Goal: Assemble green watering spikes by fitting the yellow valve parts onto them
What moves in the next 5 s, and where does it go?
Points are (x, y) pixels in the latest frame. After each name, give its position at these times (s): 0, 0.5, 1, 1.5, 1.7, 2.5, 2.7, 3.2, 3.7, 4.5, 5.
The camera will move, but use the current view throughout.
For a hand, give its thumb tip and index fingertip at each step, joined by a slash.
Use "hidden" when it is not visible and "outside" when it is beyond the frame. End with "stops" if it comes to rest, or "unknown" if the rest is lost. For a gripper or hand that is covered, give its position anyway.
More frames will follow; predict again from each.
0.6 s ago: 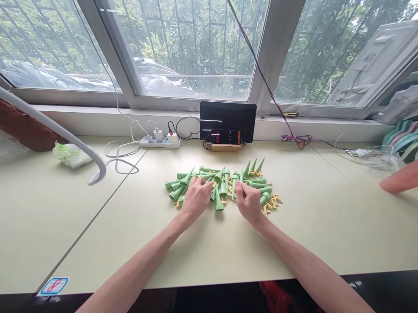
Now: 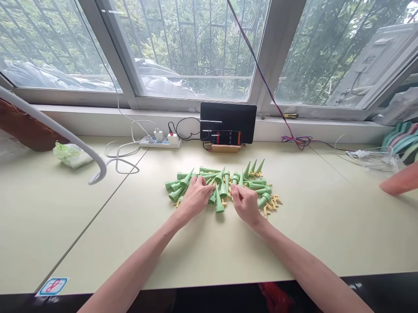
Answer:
green watering spike: (219, 201) (219, 201) (221, 203) (219, 206) (219, 206) (219, 206) (219, 206) (218, 205) (218, 206) (212, 191) (211, 181)
small yellow valve part: hidden (215, 184) (214, 186) (214, 184) (221, 186) (224, 188) (230, 184) stops
left hand: (213, 189)/(216, 192) (212, 190)/(214, 193) (213, 191)/(213, 195) (213, 185)/(214, 188) (221, 191)/(221, 193) (224, 195)/(227, 193) (223, 196)/(226, 191) (230, 211)/(224, 204) (229, 212)/(222, 207) (222, 193)/(219, 186) (217, 189)/(213, 172)
right hand: (233, 187)/(236, 202) (227, 191)/(233, 206) (225, 193)/(231, 208) (226, 192)/(227, 205) (228, 189)/(225, 192) (227, 192)/(222, 192) (232, 187)/(226, 187) (233, 185)/(227, 183) (232, 186)/(226, 184) stops

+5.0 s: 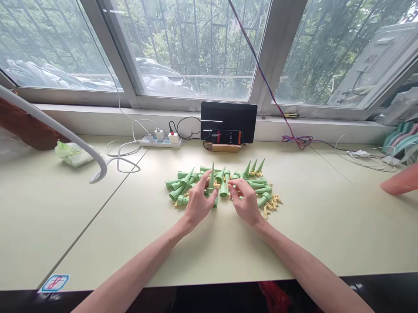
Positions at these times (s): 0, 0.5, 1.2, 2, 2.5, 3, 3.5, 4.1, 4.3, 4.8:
small yellow valve part: (228, 183) (226, 186) (220, 190) stops
left hand: (217, 188)/(214, 171) (218, 190)/(214, 174) (218, 192)/(216, 176) (218, 193)/(217, 177) (218, 192)/(216, 176) (219, 193)/(217, 177) (221, 193)/(218, 177) (220, 193)/(218, 177) (219, 192)/(218, 177) (223, 194)/(219, 178)
right hand: (230, 186)/(226, 186) (227, 188)/(224, 189) (224, 192)/(221, 191) (222, 193)/(221, 190) (224, 192)/(221, 190) (224, 192)/(222, 191) (225, 190)/(223, 196) (225, 190)/(224, 192) (224, 193)/(223, 191) (226, 189)/(226, 198)

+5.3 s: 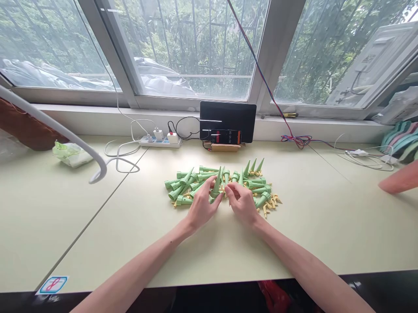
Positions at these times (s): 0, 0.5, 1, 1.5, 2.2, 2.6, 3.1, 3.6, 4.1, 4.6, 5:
left hand: (221, 194)/(218, 177) (221, 194)/(218, 177) (221, 196)/(220, 178) (219, 194)/(217, 177) (220, 194)/(218, 178) (218, 194)/(217, 177) (219, 195)/(218, 179) (220, 195)/(218, 177) (219, 193)/(226, 185) stops
right hand: (226, 188)/(225, 193) (225, 190)/(223, 192) (227, 188)/(228, 200) (223, 191)/(223, 192) (224, 190)/(225, 198) (222, 193)/(222, 194) (224, 192)/(226, 201) (225, 190)/(230, 201) (223, 192)/(222, 191) (224, 191)/(224, 194) (224, 190)/(224, 197)

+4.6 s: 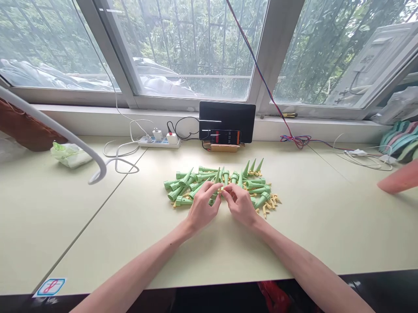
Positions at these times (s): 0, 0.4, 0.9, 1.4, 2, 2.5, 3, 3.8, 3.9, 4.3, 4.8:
right hand: (223, 192)/(223, 195) (224, 190)/(224, 197) (224, 189)/(225, 198) (223, 192)/(222, 192) (224, 191)/(223, 194) (224, 190)/(223, 195) (224, 190)/(223, 194) (223, 192)/(224, 182) (224, 192)/(224, 181) (223, 191)/(224, 186) (225, 191)/(226, 188)

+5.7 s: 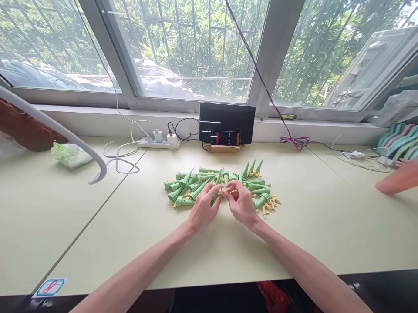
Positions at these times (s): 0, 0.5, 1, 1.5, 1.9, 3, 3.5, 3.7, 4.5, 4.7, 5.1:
left hand: (220, 195)/(226, 188) (220, 196)/(226, 189) (220, 196)/(226, 189) (223, 195)/(223, 182) (224, 196)/(223, 184) (225, 200)/(224, 186) stops
right hand: (225, 192)/(227, 190) (224, 192)/(227, 190) (224, 191)/(227, 190) (224, 193)/(226, 191) (220, 197)/(224, 189) (220, 199)/(220, 195) stops

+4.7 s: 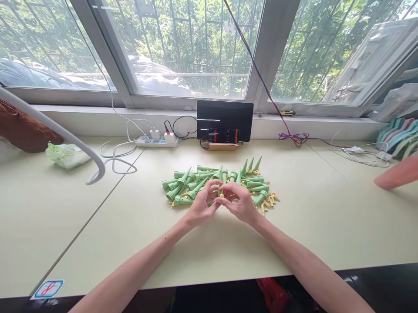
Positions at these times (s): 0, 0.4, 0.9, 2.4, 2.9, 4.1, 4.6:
green watering spike: (220, 188) (220, 189) (220, 189) (220, 189) (218, 188) (225, 201) (223, 206)
small yellow valve part: (222, 195) (223, 195) (222, 196) (222, 197) (222, 193) (230, 202) (230, 209)
left hand: (225, 200)/(224, 186) (225, 199)/(225, 187) (225, 201)/(226, 187) (225, 202)/(226, 189) (223, 199)/(224, 184) (231, 215)/(233, 200) (234, 219)/(228, 211)
right hand: (217, 199)/(218, 193) (219, 199)/(218, 195) (218, 200)/(217, 194) (220, 201)/(221, 197) (218, 199)/(220, 190) (227, 185)/(225, 179) (229, 183)/(226, 183)

